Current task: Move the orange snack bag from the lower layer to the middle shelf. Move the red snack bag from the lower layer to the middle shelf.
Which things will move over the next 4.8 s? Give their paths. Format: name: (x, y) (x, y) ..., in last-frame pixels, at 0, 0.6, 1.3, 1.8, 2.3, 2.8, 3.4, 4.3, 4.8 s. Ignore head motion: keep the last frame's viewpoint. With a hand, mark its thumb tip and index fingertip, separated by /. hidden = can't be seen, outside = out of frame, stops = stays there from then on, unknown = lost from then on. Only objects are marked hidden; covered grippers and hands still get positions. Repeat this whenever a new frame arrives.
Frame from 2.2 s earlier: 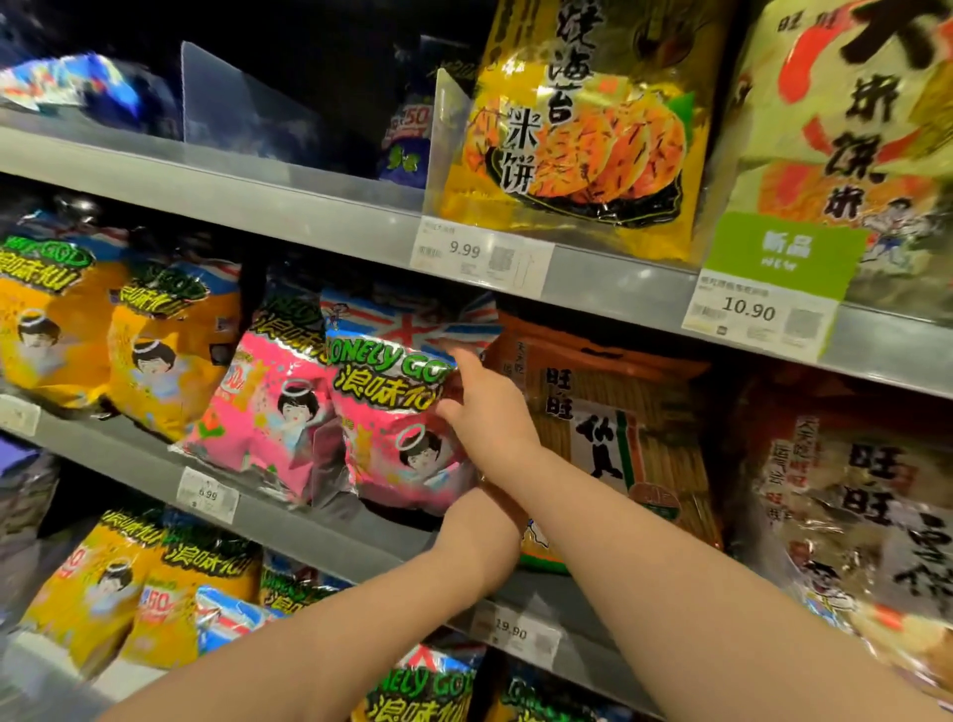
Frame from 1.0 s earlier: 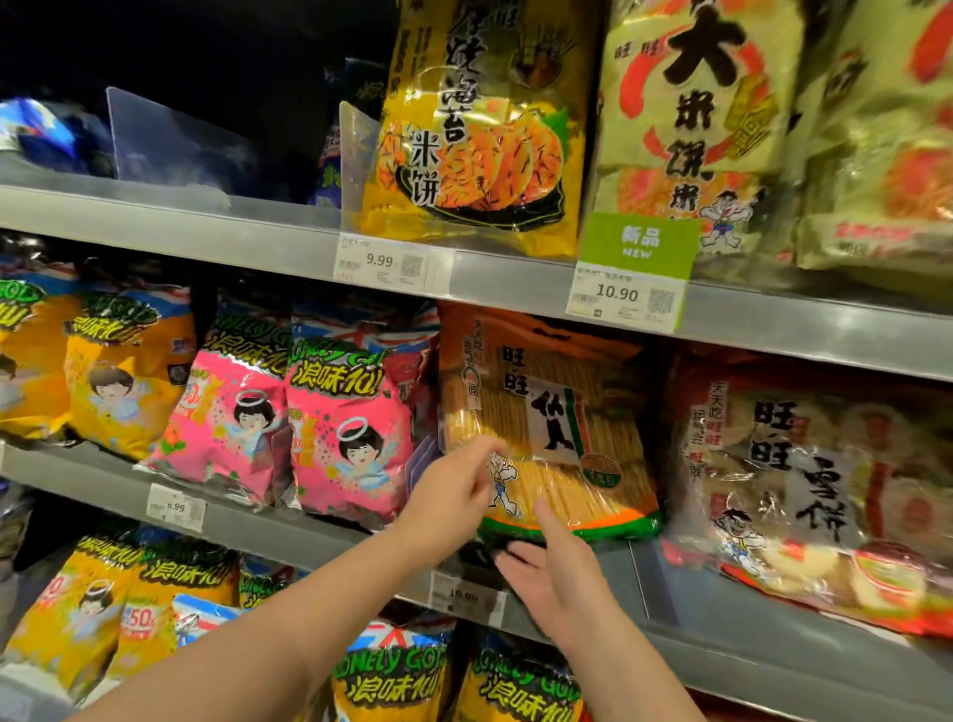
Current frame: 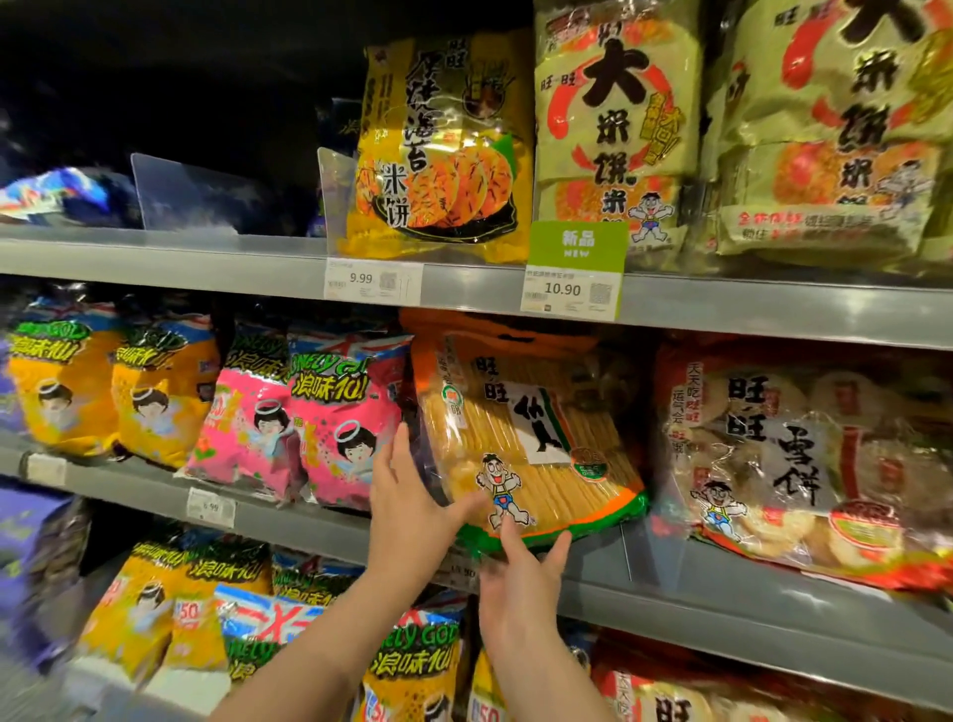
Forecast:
orange rice cracker bag: (529, 429) (541, 430) (529, 455) (534, 483) outside outside outside outside outside
left hand: (489, 491)/(409, 420) (502, 490)/(461, 401) (503, 532)/(449, 440) (518, 669)/(430, 536) outside outside/(593, 721) outside outside/(664, 691) outside
right hand: (497, 521)/(565, 521) (500, 517)/(566, 514) (504, 568)/(573, 555) (513, 710)/(578, 649) outside outside outside outside outside

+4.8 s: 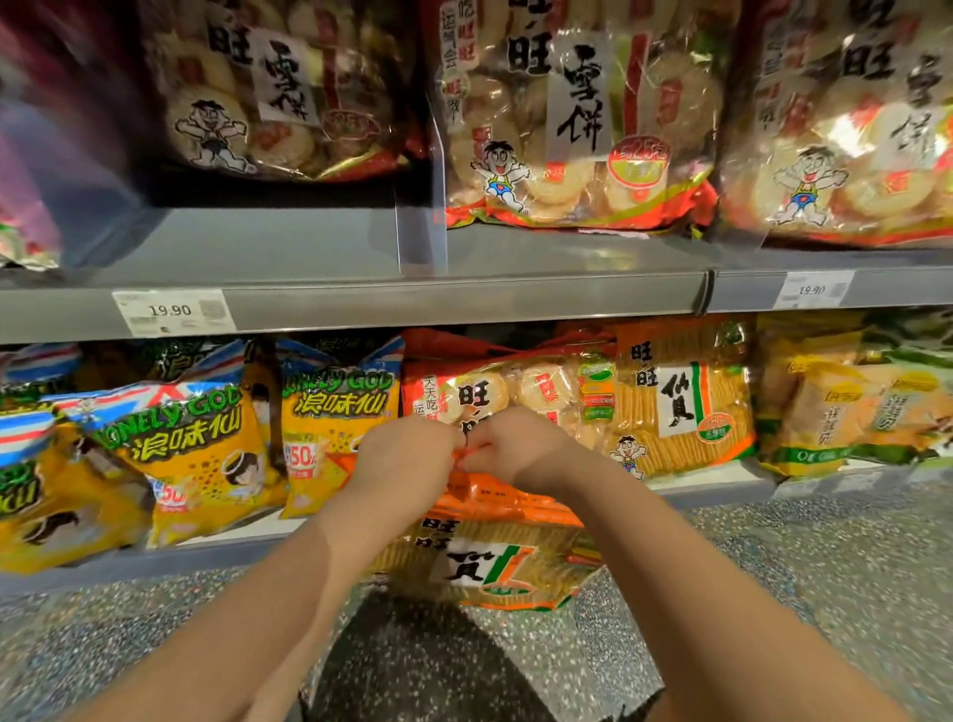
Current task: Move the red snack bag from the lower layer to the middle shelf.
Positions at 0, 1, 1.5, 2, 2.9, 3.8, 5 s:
orange rice cracker bag: (476, 536) (489, 540) (497, 548) (493, 573) (506, 618) (525, 488) (534, 463)
red snow cracker bag: (506, 387) (506, 387) (517, 396) (533, 439) (764, 592) outside outside
left hand: (443, 442)/(455, 450) (469, 419)/(470, 420) (477, 424)/(473, 428) (467, 456)/(469, 441) (470, 469)/(457, 486) (450, 377)/(447, 387) (458, 359)/(488, 336)
right hand: (457, 459)/(476, 471) (546, 406)/(602, 363) (554, 432)/(574, 426) (580, 451)/(589, 461) (756, 503)/(777, 531) (873, 572)/(946, 605) (820, 558)/(863, 584)

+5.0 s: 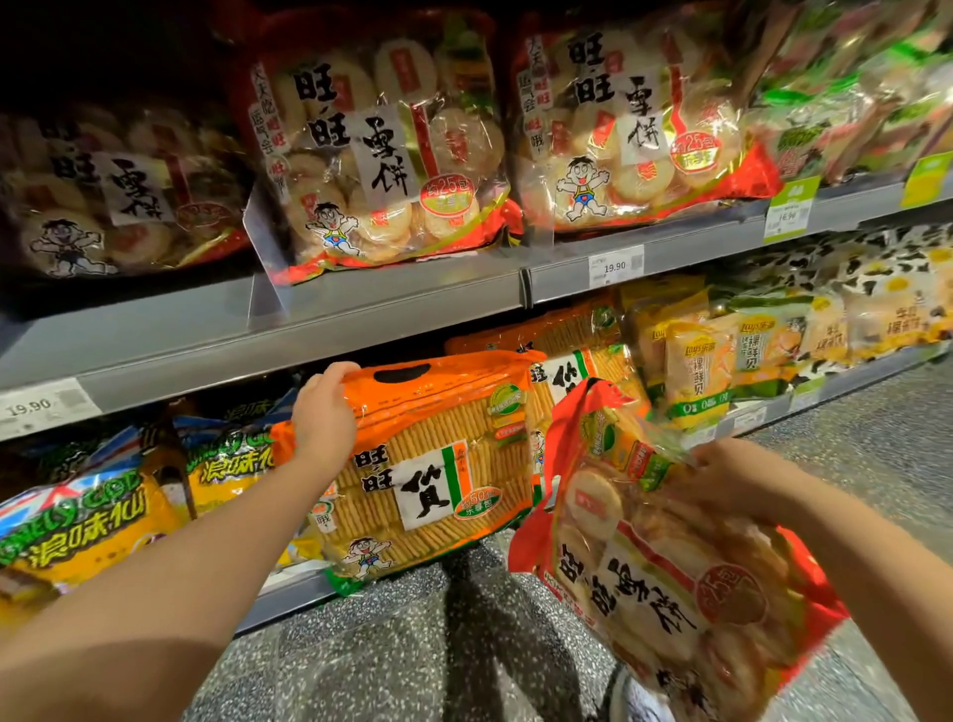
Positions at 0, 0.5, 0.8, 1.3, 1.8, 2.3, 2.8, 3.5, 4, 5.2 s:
orange rice cracker bag: (421, 469) (417, 445) (422, 458) (405, 452) (408, 449) (412, 446) (420, 433) (409, 435) (397, 436) (378, 445)
red snow cracker bag: (670, 566) (615, 551) (597, 538) (589, 545) (582, 539) (588, 527) (605, 525) (654, 508) (643, 508) (615, 565)
left hand: (328, 391)/(355, 366) (319, 376)/(349, 349) (379, 383)/(376, 353) (330, 493)/(380, 420) (366, 559)/(337, 522) (379, 554)/(341, 525) (402, 517)/(408, 464) (516, 493)/(548, 449) (494, 472)/(524, 439) (462, 572)/(468, 498)
right hand: (657, 482)/(693, 494) (628, 476)/(661, 495) (613, 467)/(644, 486) (609, 472)/(638, 492) (608, 477)/(633, 495) (624, 478)/(653, 492) (641, 479)/(668, 496) (682, 479)/(704, 497) (676, 482)/(693, 502) (683, 476)/(714, 506)

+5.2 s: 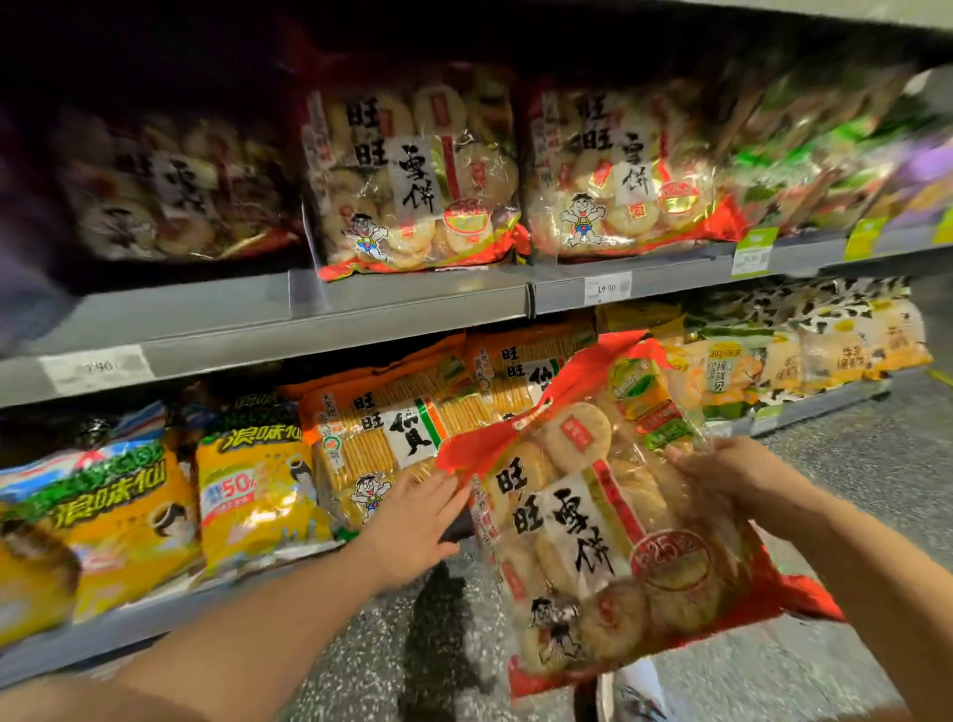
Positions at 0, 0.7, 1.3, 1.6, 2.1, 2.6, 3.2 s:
red snow cracker bag: (603, 518) (466, 400) (136, 225) (131, 198) (158, 193) (156, 210) (148, 192)
left hand: (464, 542)/(471, 479) (321, 435)/(302, 361) (24, 294)/outside (85, 265)/outside (109, 232)/outside (107, 261)/(59, 236) (167, 299)/(143, 294)
right hand: (658, 459)/(683, 481) (579, 341)/(579, 358) (219, 182)/(294, 186) (188, 191)/(264, 170) (242, 303)/(220, 259) (168, 284)/(209, 272) (233, 296)/(227, 279)

